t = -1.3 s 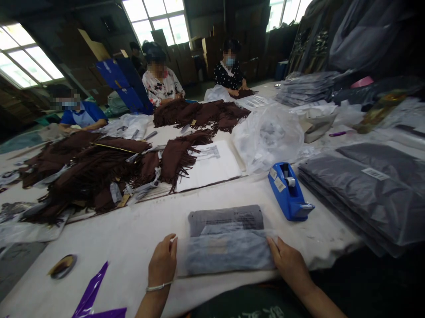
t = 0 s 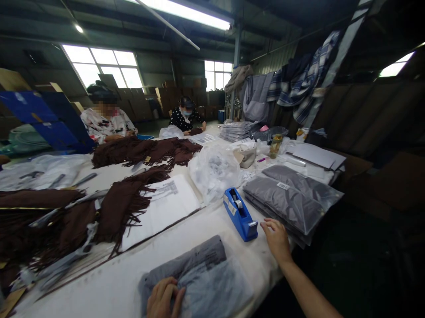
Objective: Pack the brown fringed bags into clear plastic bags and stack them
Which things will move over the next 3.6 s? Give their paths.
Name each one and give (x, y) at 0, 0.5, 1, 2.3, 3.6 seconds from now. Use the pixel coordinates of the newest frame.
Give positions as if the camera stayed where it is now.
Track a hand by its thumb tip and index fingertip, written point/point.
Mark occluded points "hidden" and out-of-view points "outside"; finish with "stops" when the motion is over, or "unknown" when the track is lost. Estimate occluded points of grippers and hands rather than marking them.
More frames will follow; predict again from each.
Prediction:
fringed bag packed in clear plastic: (193, 281) (194, 285) (192, 291) (194, 291) (186, 302)
strip of clear tape: (261, 223) (261, 225) (192, 259) (196, 253) hidden
left hand: (183, 292)/(177, 294) (183, 292)/(178, 294) (180, 292)/(178, 297) (181, 291)/(178, 295) outside
right hand: (261, 223)/(260, 224) (265, 230)/(270, 216) (211, 278)/(191, 259) (212, 277)/(193, 252) (147, 304)/(151, 292)

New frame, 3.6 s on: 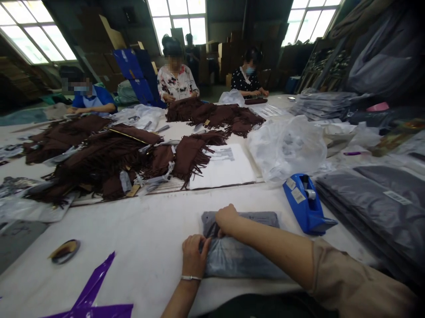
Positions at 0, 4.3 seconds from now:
brown fringed bag: (129, 143) (172, 186)
left hand: (208, 240)/(205, 244) (136, 172)/(142, 164)
right hand: (210, 230)/(212, 224) (248, 205)/(246, 190)

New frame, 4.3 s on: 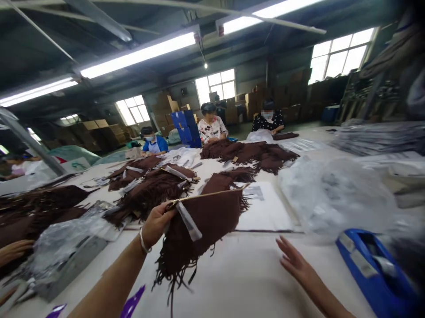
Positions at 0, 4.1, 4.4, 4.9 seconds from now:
brown fringed bag: (203, 225) (222, 221) (260, 274) (261, 271)
left hand: (179, 211)/(183, 203) (202, 226)/(202, 224) outside outside

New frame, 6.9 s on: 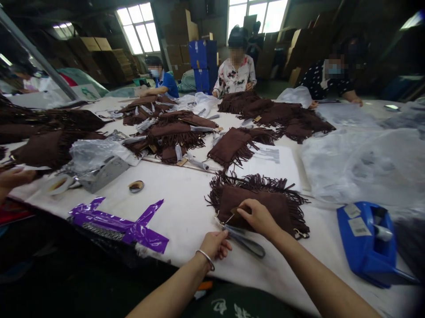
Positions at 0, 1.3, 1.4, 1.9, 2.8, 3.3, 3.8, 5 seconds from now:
brown fringed bag: (258, 209) (258, 232) (258, 232) (266, 233) (265, 228) (262, 227) (258, 230) (260, 225)
left hand: (229, 230)/(229, 239) (224, 208)/(235, 211) (220, 206)/(233, 208) (245, 221)/(246, 209) (278, 259)/(305, 255) (287, 274)/(314, 280) (220, 208)/(216, 206) (254, 181)/(260, 196)
right hand: (242, 211)/(240, 209) (252, 248)/(240, 230) (252, 249)/(239, 232) (264, 277)/(256, 241) (342, 246)/(300, 229) (303, 233)/(291, 218) (359, 261)/(341, 252) (282, 189)/(271, 200)

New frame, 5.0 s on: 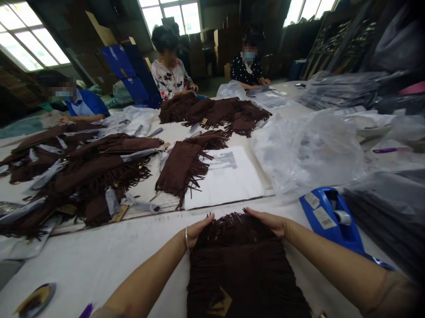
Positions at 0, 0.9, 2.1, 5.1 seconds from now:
brown fringed bag: (239, 274) (254, 313) (245, 295) hidden
left hand: (215, 215)/(227, 231) outside outside (212, 192)/(208, 198)
right hand: (247, 211)/(241, 230) (240, 290)/(225, 257) (222, 293)/(209, 270) unknown

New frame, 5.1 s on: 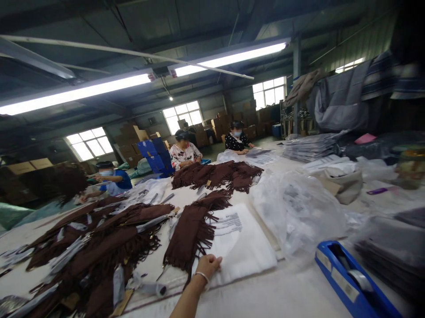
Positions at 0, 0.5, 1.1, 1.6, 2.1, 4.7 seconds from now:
clear plastic bag: (236, 240) (236, 240) (233, 246) (249, 260) (252, 313) outside
left hand: (221, 259)/(218, 268) (224, 257)/(223, 259) (235, 274)/(234, 266) (211, 291)/(215, 289) outside outside/(177, 306)

